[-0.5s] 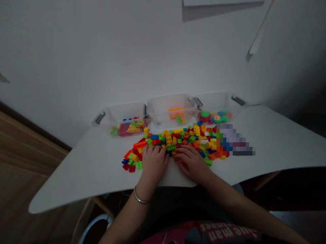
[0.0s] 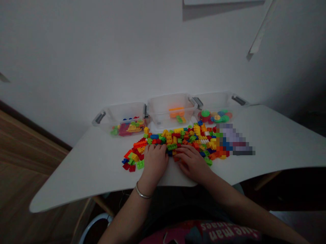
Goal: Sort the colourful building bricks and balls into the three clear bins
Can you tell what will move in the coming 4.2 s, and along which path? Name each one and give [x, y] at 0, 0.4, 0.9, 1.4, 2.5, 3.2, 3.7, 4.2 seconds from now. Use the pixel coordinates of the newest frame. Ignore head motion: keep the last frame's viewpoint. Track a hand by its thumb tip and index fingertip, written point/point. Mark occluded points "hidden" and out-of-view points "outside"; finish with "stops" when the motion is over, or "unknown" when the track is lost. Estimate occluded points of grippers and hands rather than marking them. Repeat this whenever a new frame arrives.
left hand: [166, 153]/[166, 150] [166, 152]/[166, 148] [181, 156]/[183, 150] [181, 154]/[181, 147] [164, 154]/[167, 151] [168, 146]/[172, 145] [174, 151]/[177, 143] [172, 154]/[171, 141]
right hand: [180, 161]/[175, 158] [180, 161]/[174, 157] [182, 159]/[178, 150] [184, 155]/[179, 149] [182, 158]/[178, 154] [180, 160]/[177, 155] [179, 160]/[175, 159] [182, 156]/[178, 155]

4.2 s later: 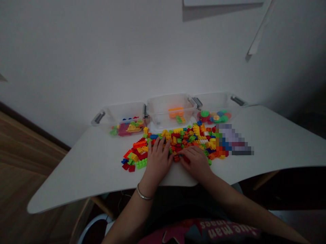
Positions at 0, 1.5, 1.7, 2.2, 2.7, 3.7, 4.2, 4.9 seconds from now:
small red brick: hidden hidden hidden hidden hidden [177, 158] [174, 156] [133, 121]
left hand: [172, 154]/[170, 141] [168, 158]/[168, 145] [168, 159]/[167, 146] [169, 159]/[167, 146] [170, 158]/[167, 146] [170, 158]/[170, 148] [175, 159]/[176, 156] [133, 124]/[135, 121]
right hand: [181, 156]/[178, 155] [212, 107]/[210, 109] [210, 106]/[208, 105] [179, 153]/[178, 148] [180, 152]/[180, 151] [178, 158]/[177, 157] [178, 161]/[175, 158] [179, 160]/[175, 160]

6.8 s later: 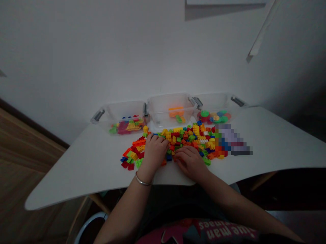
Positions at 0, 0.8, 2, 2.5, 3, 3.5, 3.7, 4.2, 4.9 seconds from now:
yellow brick: hidden hidden [139, 120] [135, 122] [131, 125] stops
left hand: [169, 145]/[167, 145] [168, 144]/[167, 145] [138, 118]/[141, 116] [145, 120]/[141, 112] [164, 142]/[164, 130] [169, 147]/[172, 140] [169, 146]/[172, 140] [170, 148]/[172, 146] [169, 147]/[172, 147]
right hand: [177, 158]/[174, 158] [177, 158]/[174, 159] [179, 159]/[175, 159] [178, 159]/[175, 159] [184, 156]/[179, 151] [179, 155]/[178, 149] [179, 156]/[176, 150] [179, 154]/[174, 148] [178, 155]/[176, 151]

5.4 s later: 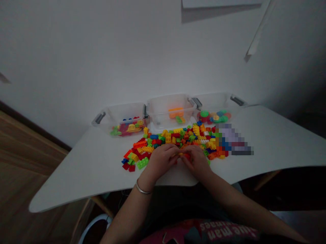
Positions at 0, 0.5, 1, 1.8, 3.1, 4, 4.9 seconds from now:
light blue long brick: hidden hidden hidden hidden [210, 136] [217, 133] [176, 108]
small yellow brick: [180, 155] [122, 122] hidden hidden hidden hidden hidden
left hand: [177, 155]/[181, 153] [123, 124]/[121, 119] [126, 119]/[133, 117] [141, 122]/[137, 114] [166, 145]/[168, 141] stops
right hand: [182, 155]/[182, 154] [182, 157]/[178, 155] [181, 157]/[177, 154] [181, 157]/[176, 155] [209, 140]/[208, 136] [217, 136]/[219, 134] [177, 108]/[176, 107]

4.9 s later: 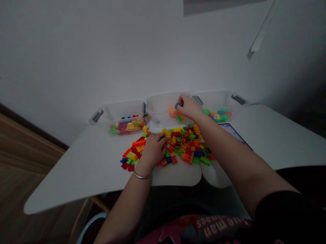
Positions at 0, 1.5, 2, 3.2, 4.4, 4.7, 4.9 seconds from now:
light blue long brick: [177, 106] [180, 120] stops
small lime green brick: hidden hidden hidden hidden [165, 140] [138, 122] [123, 112]
left hand: [166, 145]/[169, 141] [166, 145]/[168, 140] [166, 145]/[168, 141] [166, 144]/[168, 140] [165, 140]/[166, 139] [140, 126]/[137, 122] [123, 113]/[121, 109]
right hand: [179, 106]/[178, 105] [193, 127]/[189, 123] [190, 127]/[189, 127] [187, 125]/[192, 123] [174, 142]/[169, 137] stops

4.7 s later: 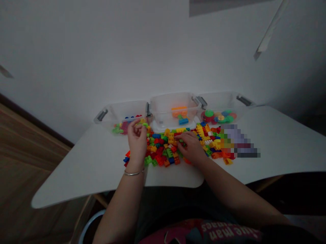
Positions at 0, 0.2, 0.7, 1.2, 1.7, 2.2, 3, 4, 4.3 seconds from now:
small lime green brick: [142, 122] [127, 112] hidden hidden hidden hidden hidden hidden hidden
small lime green brick: hidden hidden hidden hidden hidden hidden hidden [174, 145] [140, 116]
left hand: [144, 127]/[141, 122] [127, 114]/[126, 109] [138, 116]/[138, 119] [143, 118]/[138, 107] [180, 157]/[180, 154] [181, 156]/[180, 152] [180, 157]/[180, 153] [174, 147]/[173, 147] [141, 119]/[141, 119]
right hand: [178, 142]/[174, 139] [179, 141]/[174, 139] [180, 143]/[174, 141] [182, 142]/[175, 139] [189, 136]/[183, 132] [188, 138]/[182, 133] stops

